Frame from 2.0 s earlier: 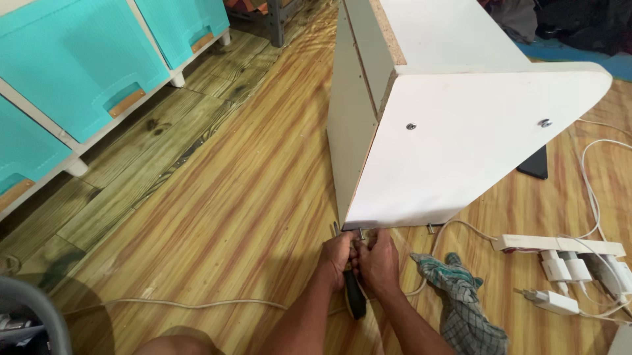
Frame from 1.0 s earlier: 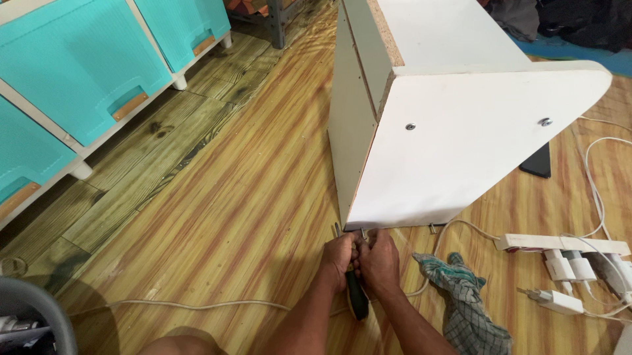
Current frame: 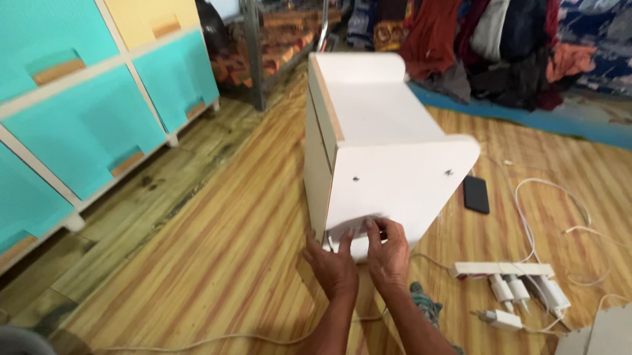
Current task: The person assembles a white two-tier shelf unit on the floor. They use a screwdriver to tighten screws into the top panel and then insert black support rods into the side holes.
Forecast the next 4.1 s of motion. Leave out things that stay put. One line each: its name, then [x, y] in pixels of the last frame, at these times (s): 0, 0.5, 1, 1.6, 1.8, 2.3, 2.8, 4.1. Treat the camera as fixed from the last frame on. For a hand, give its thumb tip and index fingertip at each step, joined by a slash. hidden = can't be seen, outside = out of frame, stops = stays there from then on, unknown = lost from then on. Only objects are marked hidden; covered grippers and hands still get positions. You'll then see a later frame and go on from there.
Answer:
white two-tier shelf unit: [375, 158] [375, 158] [375, 158] [375, 158] [377, 152] [380, 161] [370, 168] [359, 157]
black and yellow screwdriver: [328, 258] [346, 200] [367, 182] [383, 184] [385, 185] [374, 148] [351, 108] [335, 165]
left hand: [350, 228]/[307, 227] [384, 164]/[342, 138] [405, 163]/[394, 153] [442, 154]/[409, 149] [445, 153]/[410, 150] [436, 118]/[403, 116] [409, 79]/[384, 35] [380, 140]/[372, 135]
right hand: [370, 223]/[373, 224] [395, 159]/[408, 161] [407, 171]/[410, 166] [440, 183]/[446, 174] [434, 183]/[424, 190] [441, 157]/[423, 170] [431, 104]/[414, 137] [418, 123]/[419, 125]

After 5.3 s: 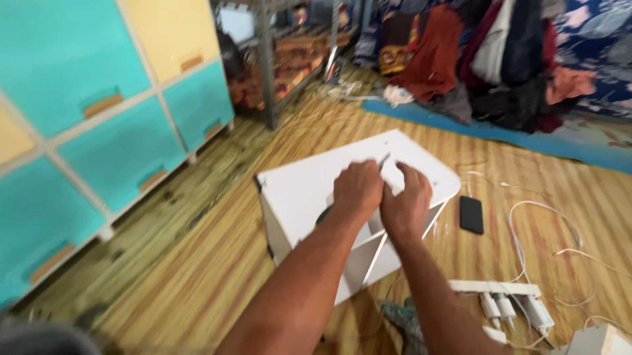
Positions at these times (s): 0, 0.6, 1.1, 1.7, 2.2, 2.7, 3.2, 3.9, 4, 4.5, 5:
black and yellow screwdriver: [346, 197] [316, 195] [306, 169] [288, 134] [284, 135] [268, 138] [263, 136] [265, 132] [263, 129] [272, 135] [265, 134]
left hand: [375, 175]/[374, 178] [296, 145]/[310, 158] [252, 162]/[257, 169] [278, 187]/[268, 172] [281, 188]/[257, 166] [280, 182]/[269, 168] [281, 183]/[266, 168] [280, 137]/[259, 124] [277, 133]/[263, 128] [289, 139]/[267, 123] [283, 137]/[272, 129]
right hand: [383, 181]/[400, 160] [314, 197]/[313, 181] [310, 168]/[317, 163] [280, 122]/[295, 101] [276, 126]/[289, 99] [261, 129]/[261, 97] [248, 123]/[250, 96] [246, 122]/[263, 98] [238, 121]/[238, 88] [260, 118]/[260, 102] [256, 125]/[248, 99]

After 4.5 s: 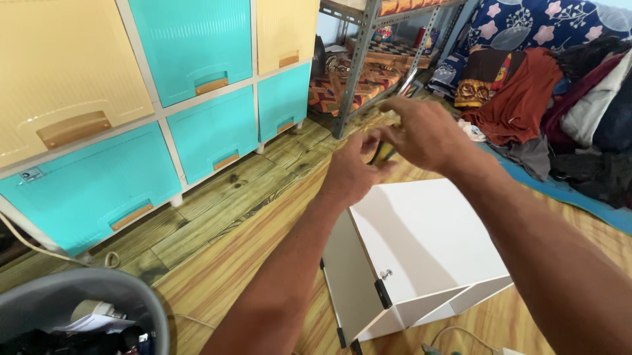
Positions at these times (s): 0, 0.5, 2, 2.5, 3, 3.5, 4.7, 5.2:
left hand: [397, 162]/[378, 140] [392, 159]/[380, 147] [401, 157]/[389, 152] [399, 160]/[382, 147] [400, 159]/[381, 142] [399, 158]/[384, 147] [399, 160]/[384, 150] [398, 160]/[382, 153]
right hand: [378, 135]/[379, 119] [374, 142]/[371, 114] [378, 148]/[379, 120] [387, 130]/[395, 117] [382, 145]/[381, 122] [384, 141]/[396, 128] [388, 141]/[398, 135] [374, 144]/[374, 119]

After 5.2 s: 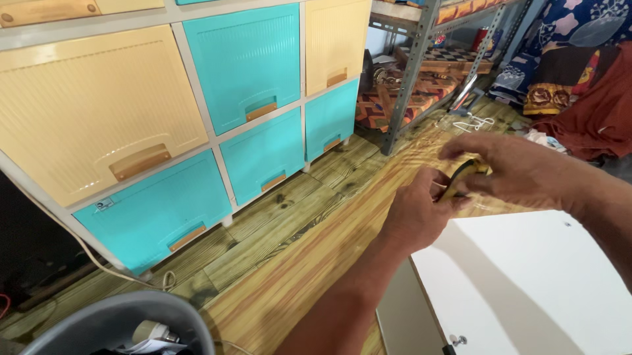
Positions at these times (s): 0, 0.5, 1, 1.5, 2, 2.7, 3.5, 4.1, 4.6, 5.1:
black and yellow screwdriver: [452, 189] [447, 193] [445, 192] [444, 200] [441, 201] [436, 197] [437, 194] [433, 196] [430, 199] [432, 209]
left hand: [467, 194]/[446, 184] [467, 202]/[446, 186] [466, 204]/[451, 194] [425, 244]/[384, 225] [420, 238]/[395, 225] [422, 238]/[409, 221] [423, 239]/[417, 235] [422, 238]/[417, 234] [418, 234]/[415, 227] [420, 235]/[415, 227]
right hand: [439, 180]/[437, 148] [444, 178]/[455, 163] [445, 189]/[449, 169] [435, 191]/[441, 165] [435, 182]/[445, 164] [427, 180]/[434, 165] [431, 185]/[437, 164] [437, 190]/[439, 166] [421, 190]/[423, 156] [424, 200]/[426, 164]

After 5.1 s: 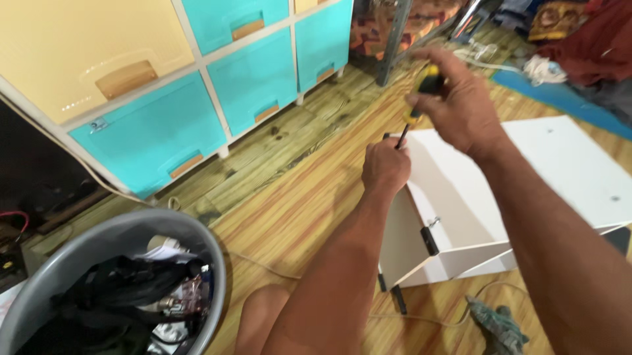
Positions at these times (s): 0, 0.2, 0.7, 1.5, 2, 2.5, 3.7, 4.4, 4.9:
white two-tier shelf unit: [489, 202] [489, 206] [491, 232] stops
black and yellow screwdriver: [418, 106] [421, 108] [493, 141] [486, 164] [486, 169] [490, 169] [490, 170] [480, 172] [475, 162]
left hand: [407, 146]/[404, 141] [408, 152]/[401, 141] [423, 186]/[425, 175] [411, 209]/[428, 198] [429, 216]/[438, 201] [430, 224]/[438, 208] [425, 227]/[435, 212] [434, 220]/[437, 210] [456, 213]/[445, 199]
right hand: [410, 99]/[414, 58] [413, 105]/[419, 58] [488, 121]/[530, 66] [479, 151]/[517, 104] [481, 146]/[527, 96] [483, 149]/[530, 100] [486, 155]/[516, 101] [489, 150]/[499, 125] [495, 134]/[494, 136]

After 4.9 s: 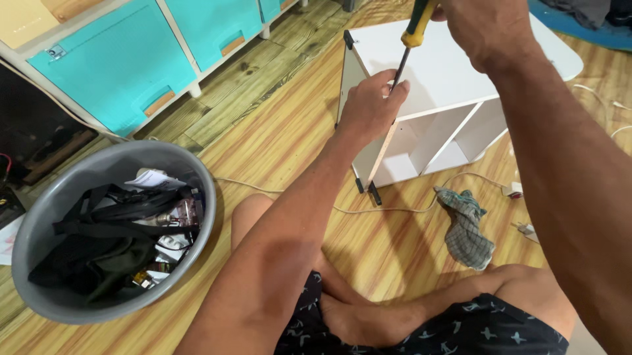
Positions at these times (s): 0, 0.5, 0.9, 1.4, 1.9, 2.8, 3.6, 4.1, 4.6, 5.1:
black and yellow screwdriver: [417, 28] [408, 26] [409, 24] [409, 17] [418, 21] [420, 27] [410, 30] [413, 29] [414, 27] [406, 33]
left hand: [405, 85]/[397, 79] [430, 42]/[402, 29] [427, 34]/[406, 22] [435, 28]/[404, 20] [440, 26]/[414, 3] [436, 36]/[412, 16] [427, 45]/[410, 34] [435, 46]/[415, 26] [429, 44]/[414, 29] [428, 50]/[408, 41]
right hand: outside outside outside outside outside outside [413, 1]/outside outside [412, 3]/outside [409, 5]/outside

